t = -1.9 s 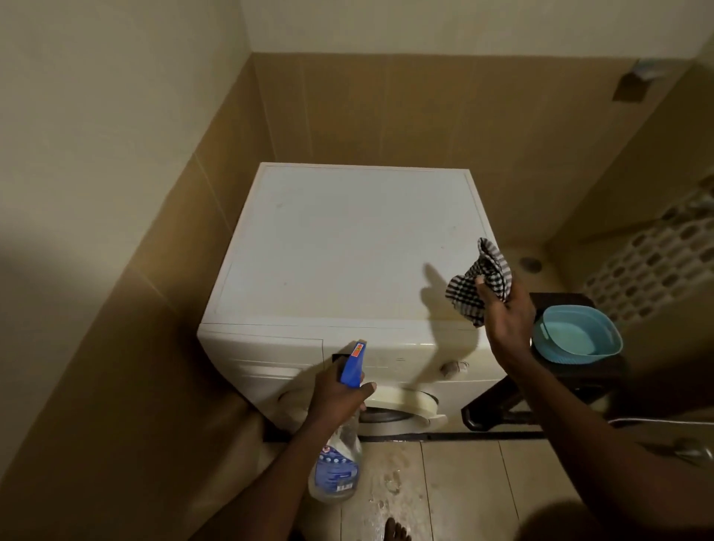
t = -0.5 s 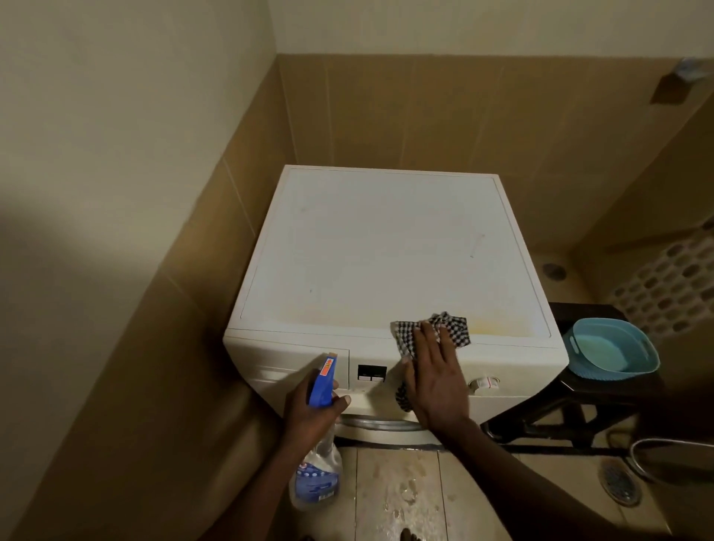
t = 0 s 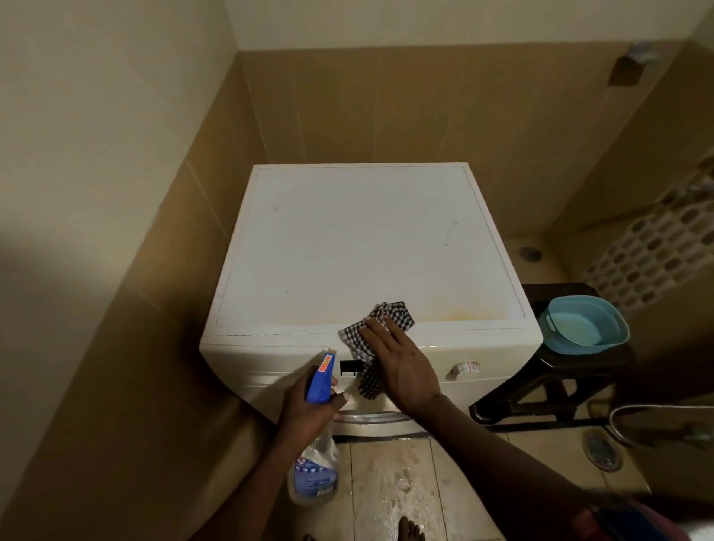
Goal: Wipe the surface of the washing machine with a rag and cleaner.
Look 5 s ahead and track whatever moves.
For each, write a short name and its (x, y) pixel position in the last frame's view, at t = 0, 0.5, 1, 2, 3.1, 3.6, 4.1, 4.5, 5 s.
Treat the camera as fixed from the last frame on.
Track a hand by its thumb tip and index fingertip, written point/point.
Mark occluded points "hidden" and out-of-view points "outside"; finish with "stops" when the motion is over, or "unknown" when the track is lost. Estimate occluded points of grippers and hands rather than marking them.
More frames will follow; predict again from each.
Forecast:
clear spray bottle with blue nozzle: (316, 442) (328, 441) (340, 440) (379, 441) (492, 426) (456, 422) (429, 420) (399, 432) (349, 459)
black and white checkered rag: (376, 337) (385, 331) (418, 339) (443, 336) (630, 342) (521, 320) (483, 329) (517, 327) (496, 328)
left hand: (344, 399)/(335, 383) (356, 394)/(342, 375) (364, 395)/(353, 378) (404, 396)/(393, 374) (534, 382)/(516, 368) (490, 387)/(473, 368) (457, 385)/(445, 370) (425, 392)/(413, 375) (374, 407)/(359, 389)
right hand: (380, 363)/(368, 330) (380, 370)/(374, 329) (421, 369)/(413, 329) (467, 319)/(462, 300) (636, 335)/(663, 323) (513, 334)/(523, 309) (461, 353)/(458, 326) (492, 338)/(499, 317) (472, 335)/(478, 315)

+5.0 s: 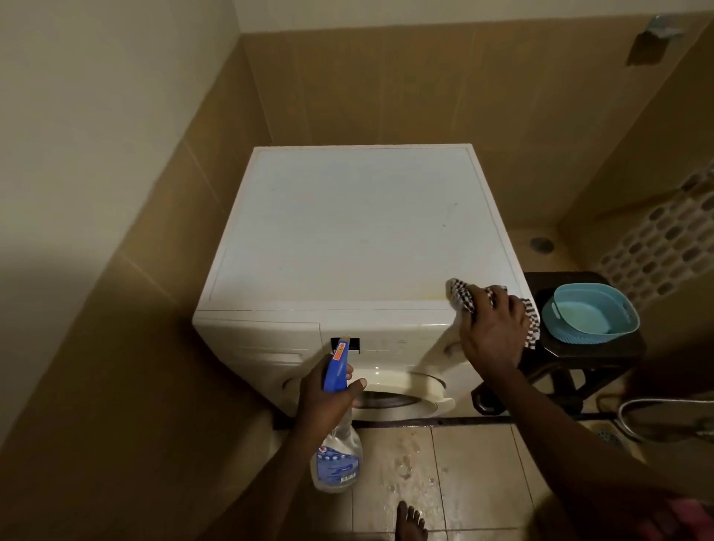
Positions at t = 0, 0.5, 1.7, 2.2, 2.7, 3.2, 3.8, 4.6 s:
clear spray bottle with blue nozzle: (337, 433) (256, 443) (294, 413) (277, 426) (230, 430) stops
black and white checkered rag: (491, 307) (357, 313) (343, 285) (345, 287) (308, 338) (255, 333) (233, 333) (305, 365)
left hand: (364, 383)/(350, 366) (280, 388)/(259, 378) (306, 379)/(300, 377) (293, 397)/(287, 396) (233, 391)/(226, 386) (225, 392)/(219, 388) (220, 393)/(213, 388) (226, 395)/(220, 391)
right hand: (466, 314)/(473, 294) (348, 324)/(359, 303) (333, 291)/(349, 281) (336, 293)/(353, 286) (299, 349)/(298, 323) (242, 346)/(227, 329) (217, 349)/(202, 334) (298, 377)/(281, 369)

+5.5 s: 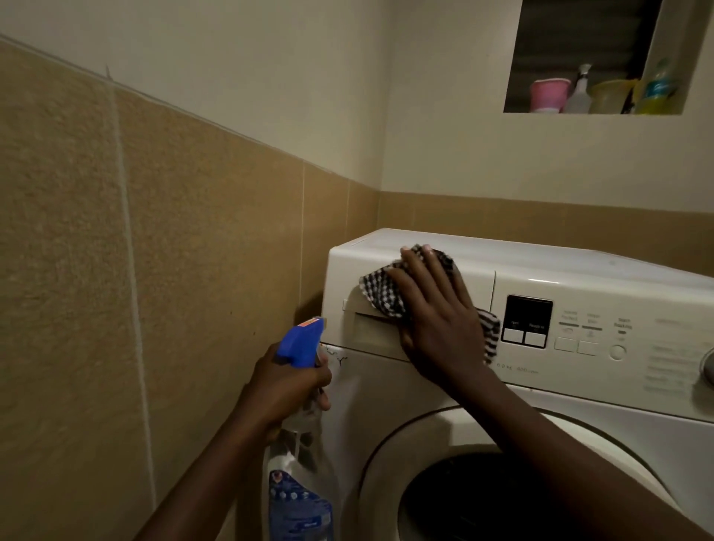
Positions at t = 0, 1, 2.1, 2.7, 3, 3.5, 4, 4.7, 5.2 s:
clear spray bottle with blue nozzle: (300, 446) (302, 446) (335, 477) (363, 472) (390, 478) (362, 485) (334, 475) (331, 480) (325, 478)
black and white checkered rag: (422, 296) (409, 287) (505, 243) (504, 253) (503, 256) (476, 348) (400, 358) (378, 353) (400, 363)
left hand: (328, 377)/(325, 366) (333, 377)/(330, 363) (373, 398)/(368, 395) (400, 388)/(390, 393) (430, 394)/(418, 398) (408, 403)/(394, 400) (374, 387)/(361, 382) (365, 398)/(357, 390) (358, 399)/(351, 389)
right hand: (405, 313)/(398, 266) (394, 303)/(380, 263) (504, 242)/(484, 220) (501, 253)/(480, 234) (500, 254)/(484, 234) (466, 363)/(448, 321) (393, 363)/(380, 338) (372, 366)/(362, 335) (406, 381)/(395, 347)

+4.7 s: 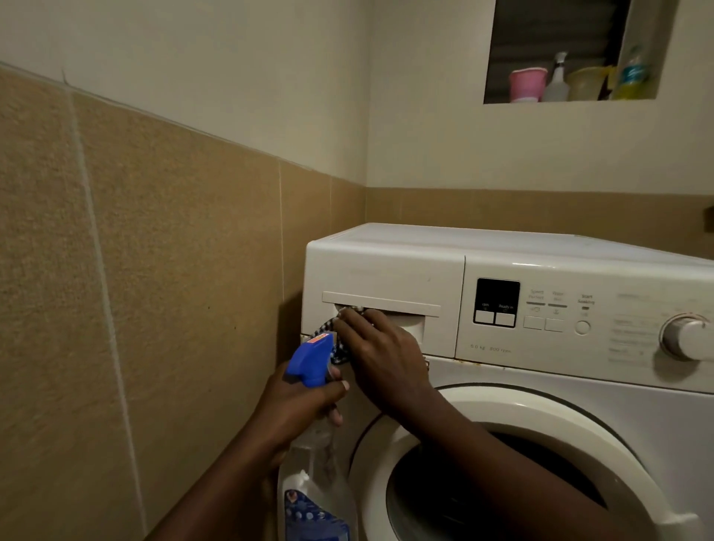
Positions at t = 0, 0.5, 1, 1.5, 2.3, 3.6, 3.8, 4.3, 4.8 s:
clear spray bottle with blue nozzle: (312, 463) (307, 461) (306, 465) (305, 465) (318, 472) (447, 473) (450, 482) (490, 426) (445, 446)
black and white checkered rag: (357, 341) (378, 349) (375, 349) (362, 347) (383, 357) (632, 285) (629, 284) (614, 290) (508, 287)
left hand: (344, 384)/(336, 377) (336, 385)/(330, 376) (337, 393)/(331, 382) (335, 392)/(332, 383) (349, 399)/(343, 390) (490, 403)/(476, 391) (500, 417)/(486, 402) (529, 343)/(514, 336) (475, 364)/(465, 357)
right hand: (352, 354)/(341, 324) (384, 367)/(372, 335) (381, 378)/(370, 339) (361, 366)/(354, 337) (393, 365)/(377, 341) (659, 289)/(657, 230) (657, 287)/(653, 227) (636, 294)/(639, 238) (502, 294)/(493, 249)

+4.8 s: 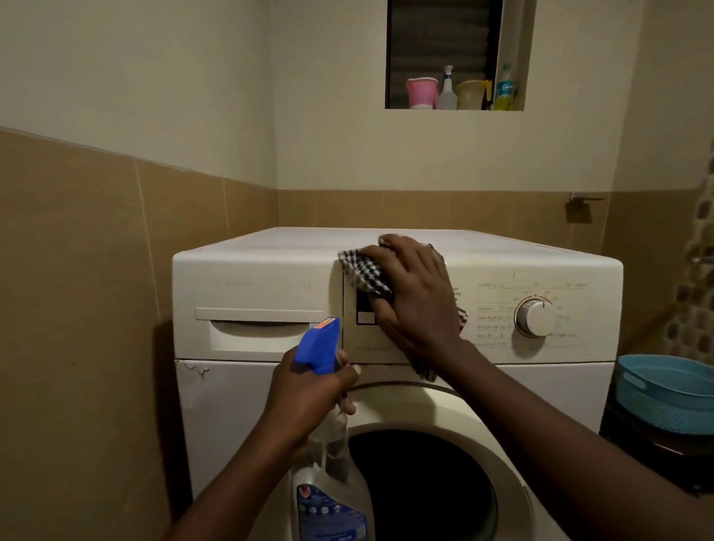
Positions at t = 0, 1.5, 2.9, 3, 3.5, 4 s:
clear spray bottle with blue nozzle: (327, 457) (290, 485) (307, 460) (310, 460) (328, 467) (365, 448)
black and white checkered rag: (385, 284) (396, 373) (380, 292) (380, 278) (393, 358) (470, 356)
left hand: (357, 366)/(347, 360) (320, 394)/(315, 387) (339, 373)/(330, 364) (341, 371)/(334, 363) (360, 378)/(350, 369) (400, 365)/(390, 358)
right hand: (379, 292)/(369, 248) (390, 391)/(375, 358) (381, 309)/(368, 271) (377, 294)/(368, 254) (388, 376)/(365, 351) (482, 384)/(465, 324)

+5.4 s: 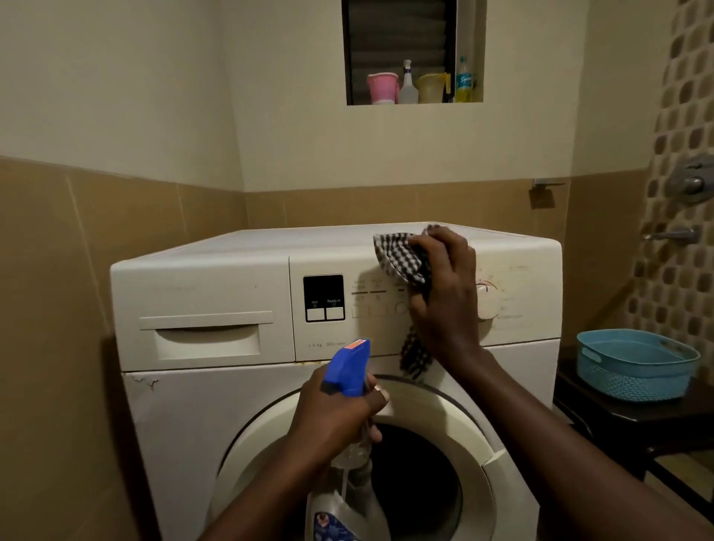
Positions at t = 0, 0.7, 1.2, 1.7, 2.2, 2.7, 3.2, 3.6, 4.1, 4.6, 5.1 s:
clear spray bottle with blue nozzle: (347, 477) (331, 480) (324, 476) (319, 470) (302, 468) (316, 468) (385, 450) (426, 406) (426, 442) (414, 477) (390, 482)
black and white checkered rag: (409, 277) (408, 348) (388, 357) (363, 307) (334, 301) (390, 367) (499, 352) (569, 350) (551, 339) (524, 300) (434, 331)
left hand: (386, 395)/(374, 382) (366, 396)/(356, 387) (356, 392)/(347, 382) (349, 387)/(340, 376) (323, 385)/(318, 372) (343, 386)/(339, 373) (419, 368)/(406, 362) (458, 320)/(443, 317) (466, 359)/(445, 353) (459, 400)/(440, 394) (422, 402)/(407, 389)
right hand: (422, 289)/(417, 239) (407, 373)/(399, 337) (394, 372)/(382, 343) (366, 316)/(359, 287) (337, 306)/(327, 282) (393, 384)/(384, 351) (510, 348)/(501, 304) (592, 334)/(599, 303) (569, 320)/(573, 291) (533, 282)/(536, 251) (432, 357)/(435, 314)

